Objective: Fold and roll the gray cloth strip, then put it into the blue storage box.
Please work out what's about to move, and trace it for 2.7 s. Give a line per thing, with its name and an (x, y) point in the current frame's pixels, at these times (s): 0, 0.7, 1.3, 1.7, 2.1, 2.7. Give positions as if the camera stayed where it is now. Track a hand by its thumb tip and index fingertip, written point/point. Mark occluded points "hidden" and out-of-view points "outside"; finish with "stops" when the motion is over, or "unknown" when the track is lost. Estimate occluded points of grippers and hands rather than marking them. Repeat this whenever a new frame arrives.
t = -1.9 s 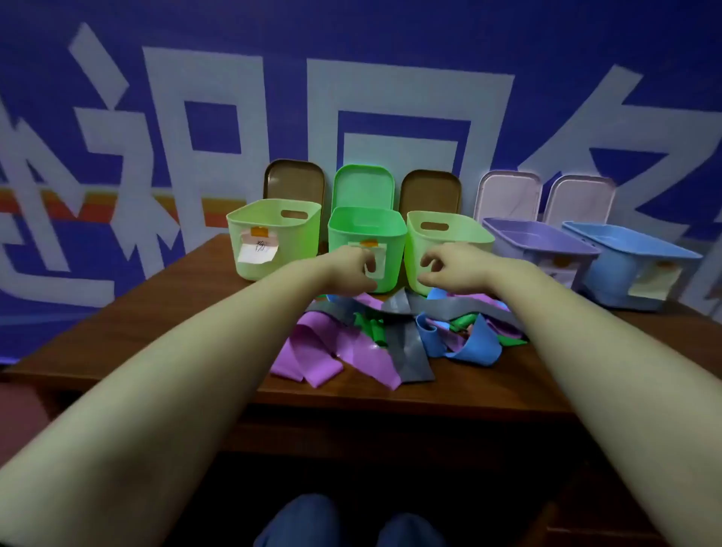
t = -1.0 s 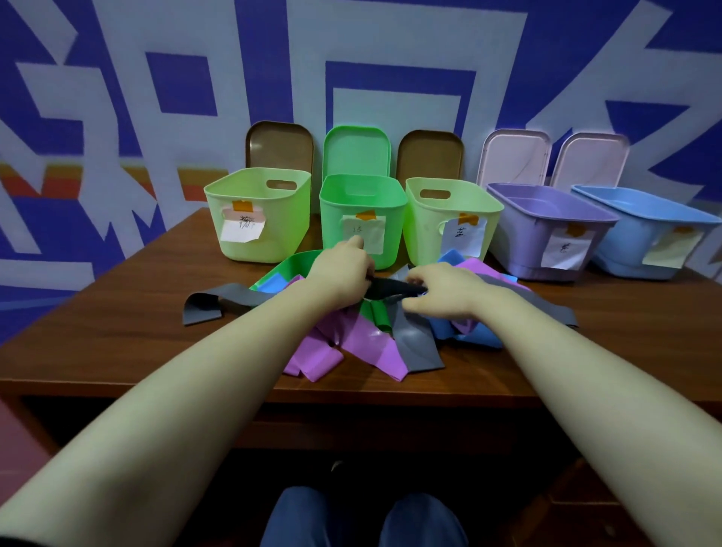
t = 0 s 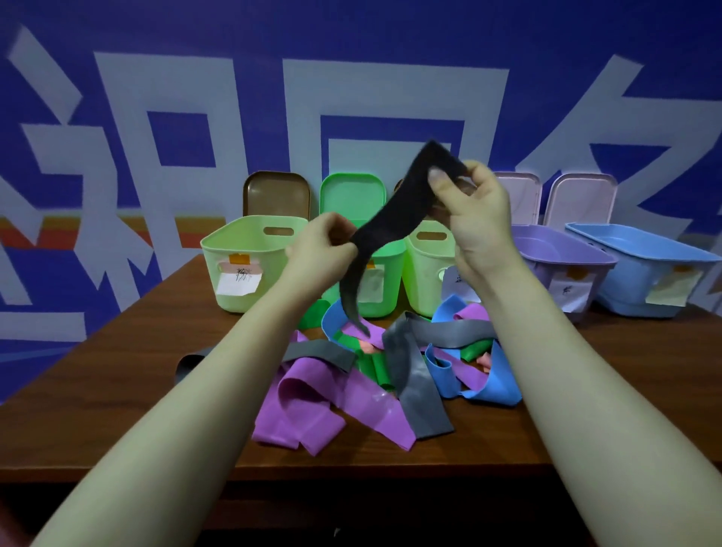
gray cloth strip: (384, 229) (359, 256) (360, 391) (346, 389) (358, 407) (339, 386)
gray cloth strip: (414, 378) (414, 378) (414, 378) (405, 364) (408, 360) (414, 273)
left hand: (352, 249)/(358, 238) (367, 183)/(420, 145) (356, 249)/(412, 273) (336, 302)/(365, 302) (348, 307)/(380, 304) (320, 287)/(349, 270)
right hand: (428, 177)/(439, 172) (402, 89)/(401, 85) (415, 255)/(410, 251) (422, 422)/(417, 406) (424, 416)/(416, 407) (433, 215)/(428, 219)

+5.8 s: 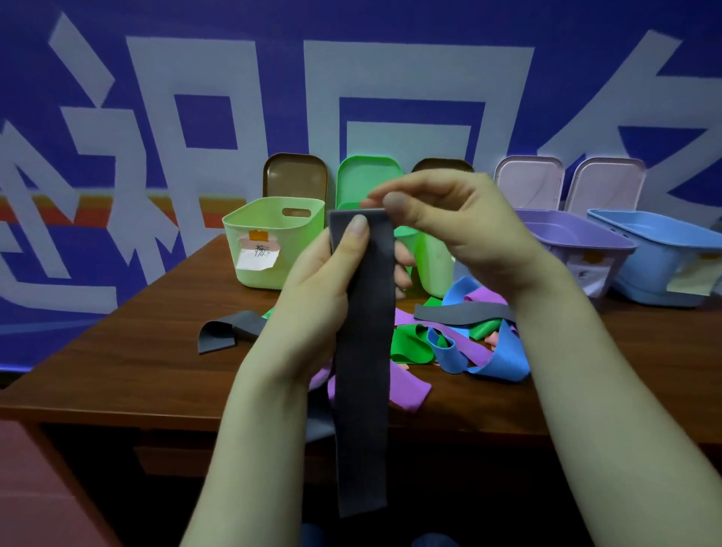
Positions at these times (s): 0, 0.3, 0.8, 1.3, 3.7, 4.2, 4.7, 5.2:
gray cloth strip: (363, 355) (370, 344) (344, 338) (342, 332) (289, 300) (304, 310) (303, 335) (270, 383)
gray cloth strip: (474, 312) (474, 312) (428, 312) (481, 294) hidden hidden hidden hidden
left hand: (363, 219)/(399, 228) (362, 228)/(393, 248) (337, 226)/(374, 246) (333, 215)/(371, 229) (239, 128)/(343, 168) (256, 143)/(363, 187) (260, 161)/(365, 206) (277, 241)/(314, 233)
right hand: (389, 199)/(376, 198) (442, 285)/(440, 280) (428, 311)/(418, 312) (452, 257)/(444, 252) (313, 187)/(313, 167) (318, 167)/(327, 153) (314, 195)/(323, 175) (280, 229)/(276, 209)

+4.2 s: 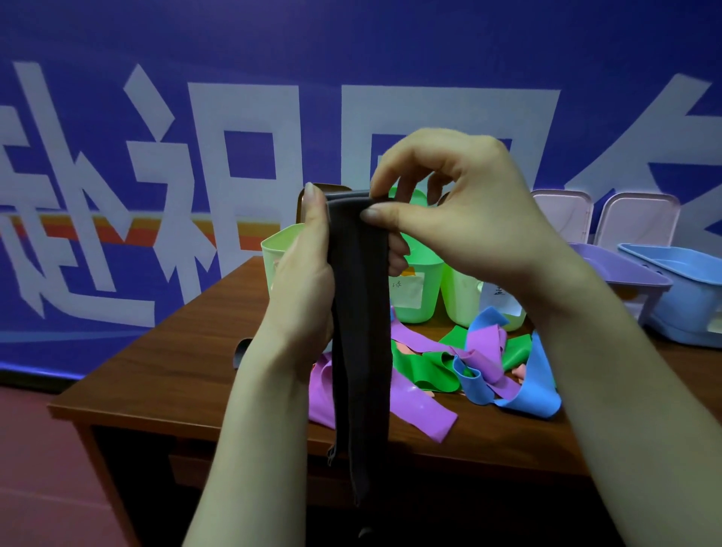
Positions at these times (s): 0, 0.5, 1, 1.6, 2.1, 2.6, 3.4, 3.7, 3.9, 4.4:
gray cloth strip: (347, 333) (344, 356) (312, 399) (226, 405) (238, 396) (293, 361) (293, 362) (277, 376) (247, 384) (279, 386)
gray cloth strip: (369, 350) (345, 356) hidden hidden hidden hidden hidden hidden hidden hidden
gray cloth strip: (243, 352) (243, 352) (243, 352) (288, 349) (283, 290) (363, 294) (341, 253) (333, 241) (330, 259) (316, 423)
left hand: (314, 187)/(405, 226) (315, 201)/(404, 241) (324, 269)/(355, 263) (216, 286)/(241, 285) (234, 284)/(256, 276) (274, 253)/(291, 245) (263, 256)/(298, 253) (244, 250)/(283, 262) (244, 247)/(268, 274) (279, 214)/(325, 230)
right hand: (365, 207)/(374, 196) (359, 231)/(368, 214) (328, 259)/(324, 242) (299, 354)/(297, 342) (296, 275)/(291, 273) (350, 296)/(334, 267) (404, 207)/(393, 189) (410, 151)/(414, 122) (404, 136)/(408, 103) (336, 270)/(321, 248)

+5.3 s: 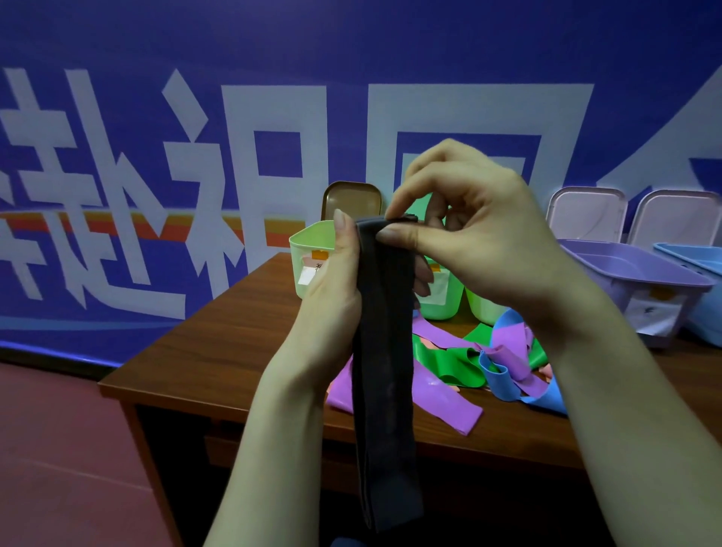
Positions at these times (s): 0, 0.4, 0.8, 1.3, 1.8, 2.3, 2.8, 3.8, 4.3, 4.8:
gray cloth strip: (384, 367) (382, 358) (385, 365) (419, 336) (435, 331) (473, 337) (477, 338) (445, 336) (453, 335) (449, 321)
left hand: (344, 213)/(435, 246) (352, 220)/(439, 260) unknown
right hand: (378, 233)/(387, 218) (385, 239)/(389, 223) (396, 239)/(386, 228) (426, 204)/(422, 190) (462, 234)/(452, 206) (485, 227)/(488, 179) (473, 235)/(470, 204) (473, 229)/(457, 197) (463, 198)/(434, 230) (463, 213)/(430, 222)

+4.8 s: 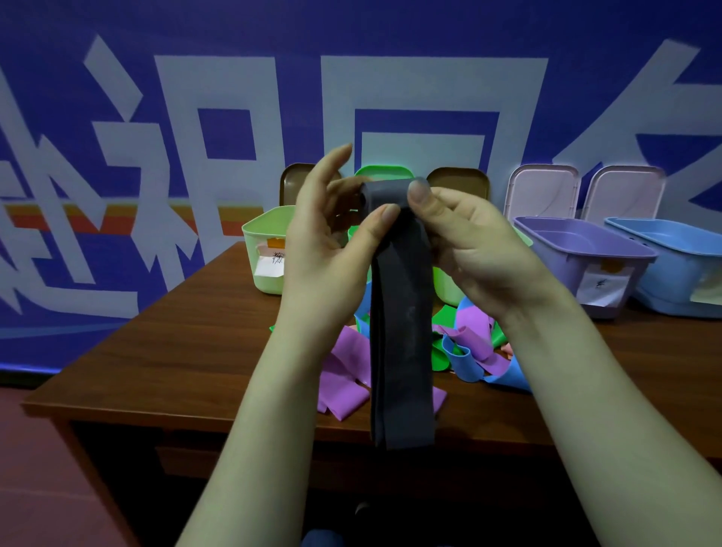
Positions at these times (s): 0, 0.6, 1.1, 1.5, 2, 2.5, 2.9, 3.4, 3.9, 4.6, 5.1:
gray cloth strip: (403, 310) (410, 319) (397, 294) (390, 304) (401, 296) (404, 298) (400, 294) (396, 260) (397, 274) (394, 288) (388, 278)
left hand: (389, 211)/(352, 150) (385, 238)/(372, 190) (380, 205)/(399, 231) (382, 187)/(388, 234) (383, 209)/(392, 198) (398, 241)/(381, 195) (390, 273)/(372, 204) (398, 239)/(394, 191) (379, 244)/(388, 211) (378, 223)/(392, 225) (411, 242)/(398, 247)
right hand: (411, 191)/(381, 203) (413, 216)/(399, 183) (405, 229)/(409, 178) (401, 250)/(410, 207) (399, 248)/(400, 192) (427, 204)/(380, 233) (404, 223)/(377, 223) (421, 200)/(398, 189) (417, 205)/(405, 205) (390, 265)/(398, 210) (383, 286)/(404, 211)

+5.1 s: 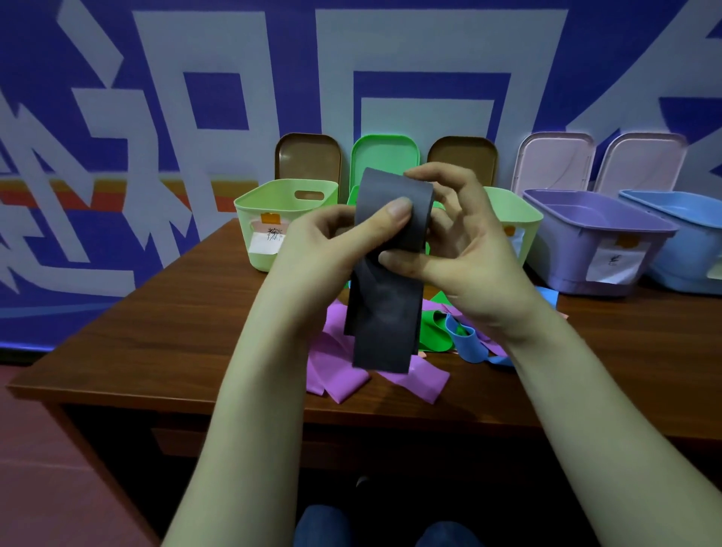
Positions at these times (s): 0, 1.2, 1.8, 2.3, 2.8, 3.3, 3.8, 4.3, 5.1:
gray cloth strip: (388, 254) (411, 226) (403, 215) (408, 241) (417, 246) (479, 257) (523, 306) (504, 209) outside
left hand: (414, 212)/(399, 218) (396, 226)/(381, 181) (391, 242)/(358, 167) (391, 291)/(382, 187) (405, 212)/(410, 194) (465, 252)/(462, 213) (506, 315)/(494, 249) (495, 213)/(486, 174) outside
right hand: (383, 262)/(407, 177) (419, 238)/(404, 183) (410, 242)/(384, 209) (419, 206)/(383, 224) (410, 239)/(404, 215) (496, 273)/(476, 210) (525, 337)/(515, 253) (519, 223)/(508, 171) outside

